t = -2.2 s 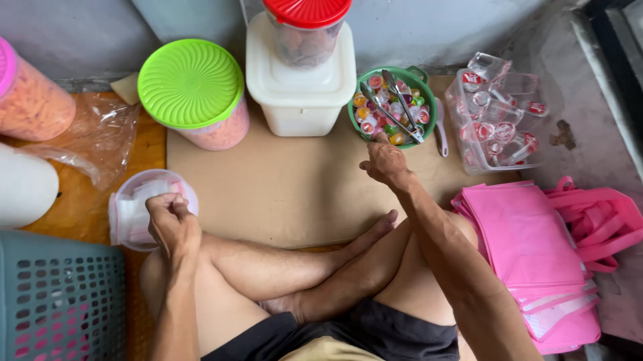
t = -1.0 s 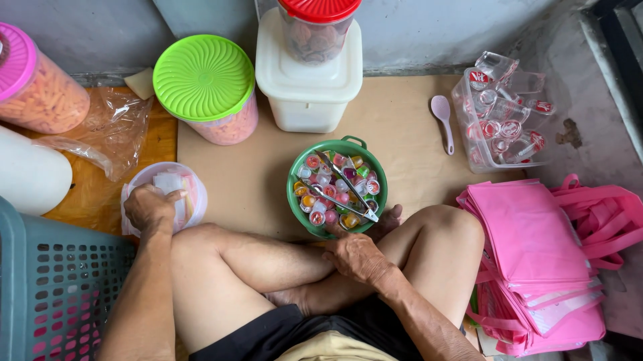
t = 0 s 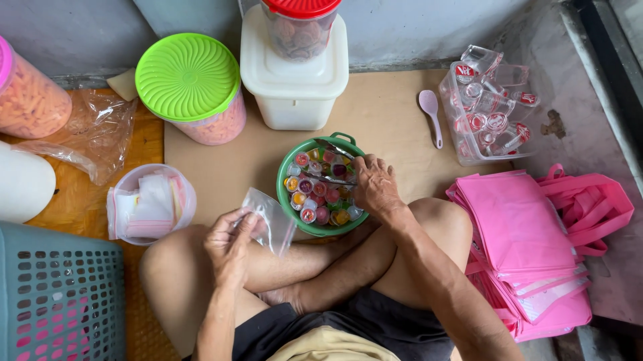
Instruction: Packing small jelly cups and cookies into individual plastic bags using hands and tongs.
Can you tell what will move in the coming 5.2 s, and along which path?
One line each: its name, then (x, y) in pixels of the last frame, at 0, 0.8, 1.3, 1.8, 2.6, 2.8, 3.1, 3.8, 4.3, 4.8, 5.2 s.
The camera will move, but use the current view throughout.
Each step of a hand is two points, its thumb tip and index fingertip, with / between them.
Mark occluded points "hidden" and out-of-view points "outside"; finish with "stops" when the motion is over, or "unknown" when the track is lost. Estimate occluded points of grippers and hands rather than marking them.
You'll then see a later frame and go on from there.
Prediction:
metal tongs: (340, 167) (353, 171) stops
small clear zip bag: (267, 220) (283, 227) (275, 230) (274, 233) (265, 212) (263, 202) (267, 200) (261, 201) (275, 212) (273, 213) (257, 217)
left hand: (252, 215)/(248, 206) (292, 238)/(282, 225) (276, 229)/(275, 228) (284, 240)/(282, 234) (279, 218)/(277, 216) (277, 210)/(273, 206) (282, 211)/(276, 203) (276, 206)/(277, 208) (296, 219)/(289, 213) (273, 212)/(282, 195) (257, 205)/(264, 204)
right hand: (361, 189)/(356, 171) (302, 226)/(304, 233) (294, 240)/(296, 243) (302, 241)/(303, 243) (361, 242)/(358, 238) (296, 214)/(298, 217) (291, 213)/(291, 216) (288, 211)/(290, 214) (296, 207)/(295, 198) (293, 208)/(292, 212) (279, 228)/(283, 231)

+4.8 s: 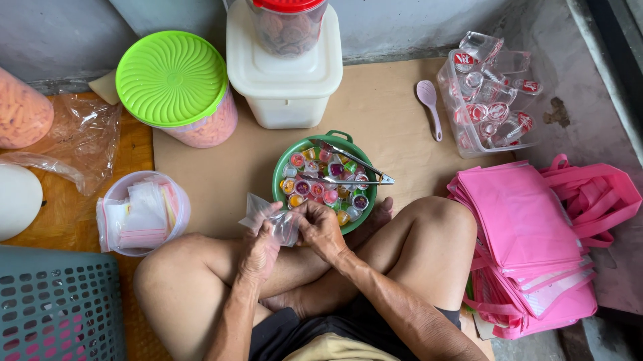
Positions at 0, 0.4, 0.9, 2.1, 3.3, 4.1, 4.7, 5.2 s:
small clear zip bag: (270, 220) (254, 224) (255, 223) (254, 223) (252, 225) (251, 225) (251, 221) (258, 214)
red jelly cup: (301, 212) (301, 212) (301, 212) (270, 235) (254, 235) (256, 235) (262, 234) hidden
pink jelly cup: (322, 215) (322, 215) (322, 215) (322, 215) hidden (275, 228) (277, 223) (280, 217)
left hand: (269, 219)/(278, 200) (253, 210)/(260, 209) (238, 214)/(260, 206) (229, 210)/(259, 201) (219, 213)/(256, 200) (229, 211)/(258, 200) (266, 220)/(264, 194) (271, 222)/(272, 200)
right hand: (290, 213)/(290, 217) (277, 235)/(281, 238) (266, 247)/(269, 235) (271, 244)/(278, 237) (313, 196)/(322, 193) (279, 238)/(282, 241) (277, 228)/(283, 221) (284, 224)/(284, 209)

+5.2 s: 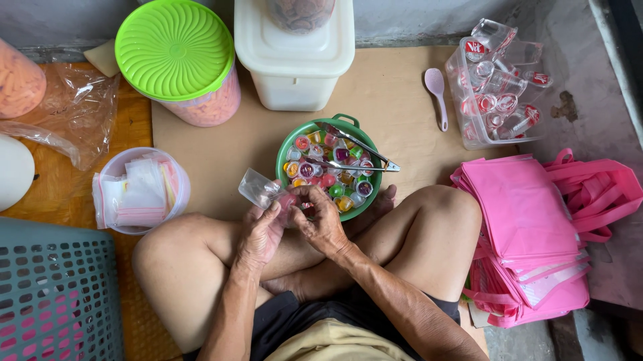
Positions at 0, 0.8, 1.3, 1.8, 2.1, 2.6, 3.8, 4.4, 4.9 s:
small clear zip bag: (265, 196) (274, 194) (269, 196) (268, 197) (271, 194) (272, 189) (278, 194) (277, 193) (272, 196)
red jelly cup: hidden hidden hidden hidden hidden hidden (272, 187) (267, 182) (257, 184)
pink jelly cup: (286, 201) (292, 199) (288, 198) (288, 194) (292, 193) (292, 190) hidden (269, 196) (256, 197)
left hand: (277, 205)/(279, 183) (285, 203)/(285, 186) (289, 204)/(281, 189) (286, 199)/(278, 186) (291, 197)/(279, 181) (285, 200)/(277, 185) (287, 202)/(277, 186) (280, 199)/(275, 189) (276, 198)/(263, 182)
right hand: (292, 206)/(292, 192) (292, 205)/(296, 188) (288, 206)/(295, 187) (288, 204)/(295, 197) (292, 197)/(297, 188) (296, 195)/(298, 195) (306, 202)/(299, 208) (305, 205)/(290, 208) (331, 181)/(325, 178)

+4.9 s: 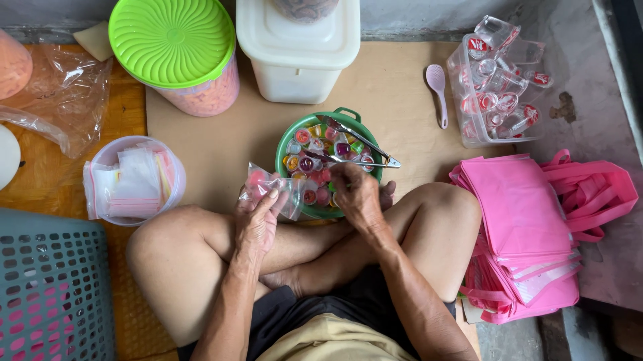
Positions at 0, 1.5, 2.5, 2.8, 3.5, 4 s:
metal tongs: (357, 150) (357, 150) (357, 150) (357, 150) (354, 135) (357, 134)
white jelly cup: hidden (292, 189) (274, 187) stops
right hand: (334, 176)/(328, 173) (304, 191)/(309, 185) (290, 204)/(292, 200) (297, 198)/(291, 196) (350, 173)/(358, 156) (347, 175)/(352, 168)

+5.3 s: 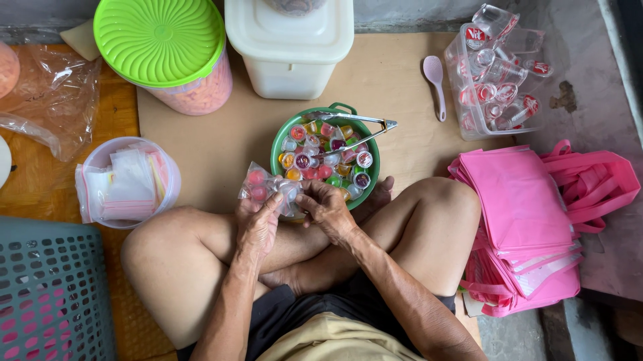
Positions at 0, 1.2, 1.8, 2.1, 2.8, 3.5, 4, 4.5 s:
small clear zip bag: (270, 190) (276, 190) (286, 198) (298, 212) (290, 209) (287, 210) stops
red jelly cup: (255, 178) (258, 180) (278, 211) (290, 230) (284, 229) stops
pink jelly cup: (258, 194) (261, 193) (287, 214) (303, 227) (296, 227) stops
white jelly cup: (273, 185) (283, 183) (285, 193) (292, 214) hidden hidden hidden hidden
white jelly cup: (291, 193) (287, 199) (296, 201) (305, 211) (296, 213) (293, 214) stops
left hand: (282, 193)/(266, 176) (279, 191)/(266, 177) (287, 202)/(274, 194) (289, 196)/(292, 190) (289, 196)/(275, 182) (287, 195)/(270, 178) stops
right hand: (294, 195)/(293, 192) (306, 189)/(303, 195) (309, 182)/(320, 169) (299, 189)/(310, 175) (298, 190)/(305, 178) (295, 194)/(302, 181) (297, 192)/(307, 182) (295, 195)/(305, 187)

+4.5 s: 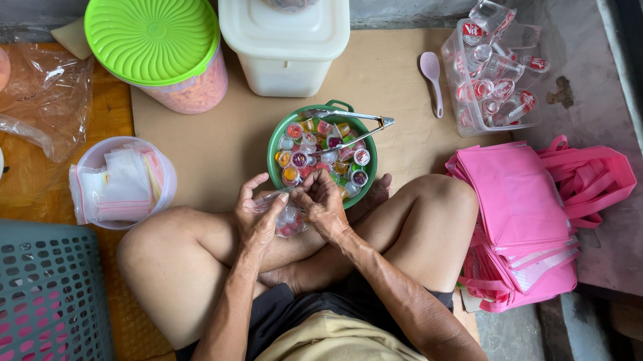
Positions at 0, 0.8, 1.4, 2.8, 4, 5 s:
white jelly cup: (289, 216) (298, 206) hidden hidden hidden (295, 212)
left hand: (290, 196)/(268, 174) (274, 189)/(251, 174) (284, 197)/(275, 189) (284, 196)/(273, 187) (267, 190)/(255, 194) (266, 191)/(258, 191)
right hand: (292, 194)/(303, 186) (308, 182)/(321, 177) (291, 199)/(295, 188) (289, 203)/(295, 191) (289, 205)/(295, 200) (307, 180)/(307, 174)

